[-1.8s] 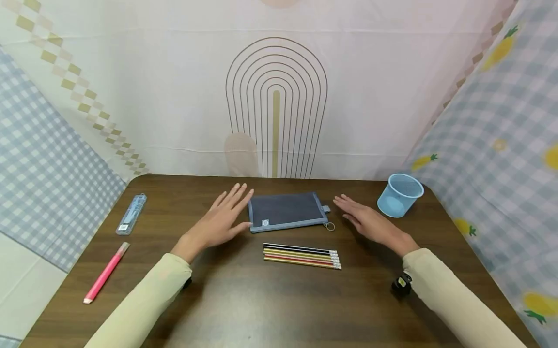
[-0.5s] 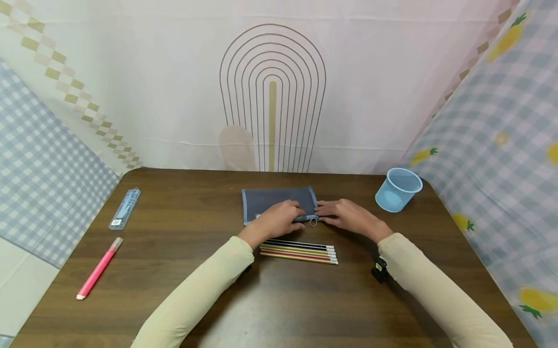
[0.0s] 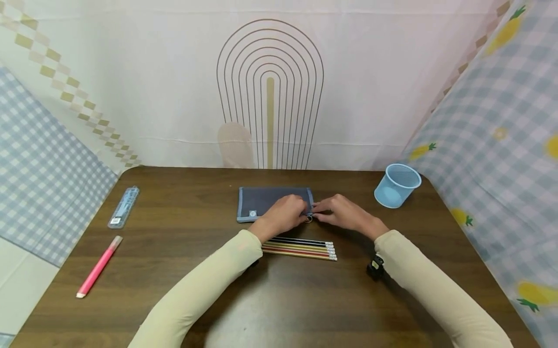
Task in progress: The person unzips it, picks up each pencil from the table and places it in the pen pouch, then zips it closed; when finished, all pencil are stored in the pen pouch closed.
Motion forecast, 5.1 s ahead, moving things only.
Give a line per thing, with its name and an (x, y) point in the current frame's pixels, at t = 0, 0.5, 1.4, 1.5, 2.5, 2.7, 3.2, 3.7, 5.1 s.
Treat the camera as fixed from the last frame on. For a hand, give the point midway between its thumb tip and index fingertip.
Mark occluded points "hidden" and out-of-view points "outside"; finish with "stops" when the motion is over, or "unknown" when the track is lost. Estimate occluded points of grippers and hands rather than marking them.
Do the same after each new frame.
blue mesh zipper pen pouch: (276, 204) (274, 203) (275, 200) (274, 200) (291, 194) (287, 196) stops
black pencil: (297, 241) (297, 241) (297, 241) (297, 241) (297, 241) (297, 241) (297, 241) (297, 241) (292, 231)
left hand: (307, 218) (307, 214) (306, 211) (304, 211) (243, 204) (243, 208) (256, 210) (262, 205) (263, 207)
right hand: (315, 214) (313, 213) (314, 211) (314, 210) (333, 202) (330, 203) (325, 207) (322, 206) (301, 233)

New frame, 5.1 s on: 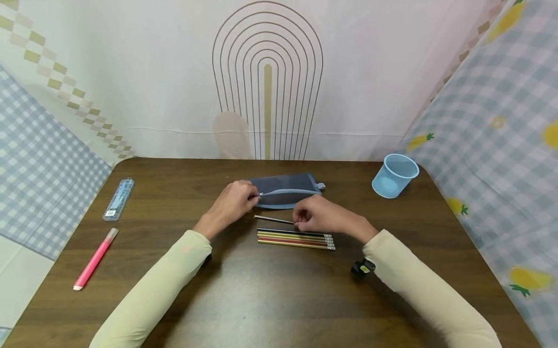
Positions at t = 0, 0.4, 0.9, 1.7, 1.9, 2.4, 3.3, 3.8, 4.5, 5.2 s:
black pencil: (290, 222) (298, 232) (291, 211) (287, 197) (291, 192) (292, 191) hidden hidden hidden hidden
dark navy pencil: (295, 233) (295, 233) (295, 233) (295, 233) (295, 233) (295, 233) (294, 232) (294, 229) (291, 198) (289, 204)
left hand: (261, 199) (260, 199) (261, 199) (265, 196) (266, 195) (266, 194) stops
right hand: (300, 224) (301, 232) (296, 210) (288, 194) (288, 192) (287, 194) (298, 232) (298, 229) (292, 205) (294, 201)

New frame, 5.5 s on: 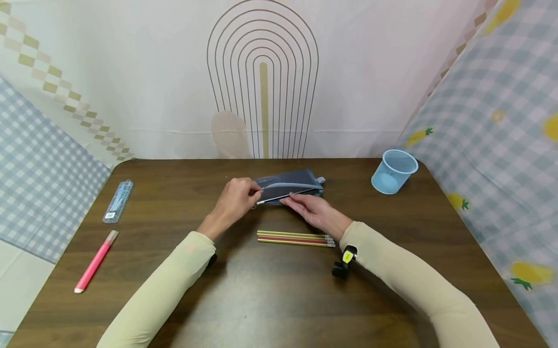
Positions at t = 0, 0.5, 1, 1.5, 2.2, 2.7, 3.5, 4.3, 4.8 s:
yellow pencil: (295, 234) (295, 234) (295, 234) (295, 234) (293, 234) (293, 228) (284, 212) (285, 199) (286, 192)
right hand: (292, 195) (288, 191) (287, 192) (287, 217) (303, 232) (304, 227) (285, 212) (288, 197) (286, 191)

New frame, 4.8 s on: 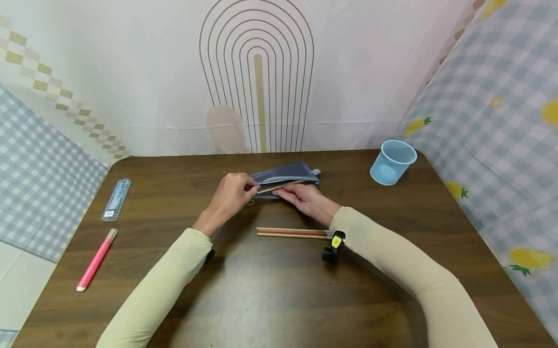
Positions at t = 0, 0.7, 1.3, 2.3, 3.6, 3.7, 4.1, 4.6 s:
yellow pencil: (294, 230) (294, 230) (293, 229) (293, 224) (284, 204) (284, 200) (285, 189) (286, 185)
right hand: (285, 185) (284, 191) (295, 227) (299, 225) (290, 201) (288, 198) (286, 188) (285, 188)

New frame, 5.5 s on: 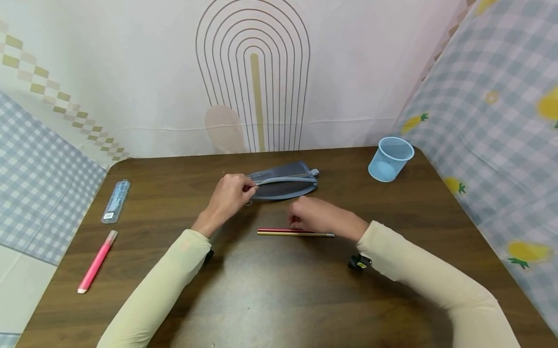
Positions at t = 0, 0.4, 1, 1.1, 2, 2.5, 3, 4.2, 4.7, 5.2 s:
red pencil: (295, 231) (294, 231) (296, 225) (295, 222) (289, 225) (286, 198) (282, 191) hidden hidden hidden
right hand: (294, 227) (300, 230) (304, 226) (303, 224) (291, 221) (293, 194) (284, 188) (282, 212) (302, 235) (294, 236)

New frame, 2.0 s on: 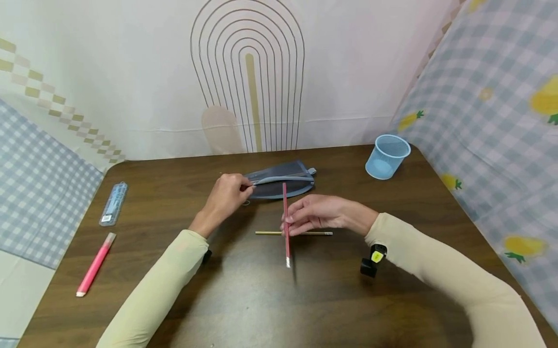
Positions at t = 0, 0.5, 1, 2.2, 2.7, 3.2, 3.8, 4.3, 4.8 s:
red pencil: (286, 224) (283, 198) (280, 191) hidden hidden hidden hidden hidden hidden
yellow pencil: (294, 233) (294, 233) (294, 233) (294, 233) (294, 233) (284, 236) (282, 215) (280, 197) (281, 186)
right hand: (288, 220) (290, 194) (282, 188) (279, 211) (300, 234) (291, 236) (285, 212) (285, 194) (281, 184)

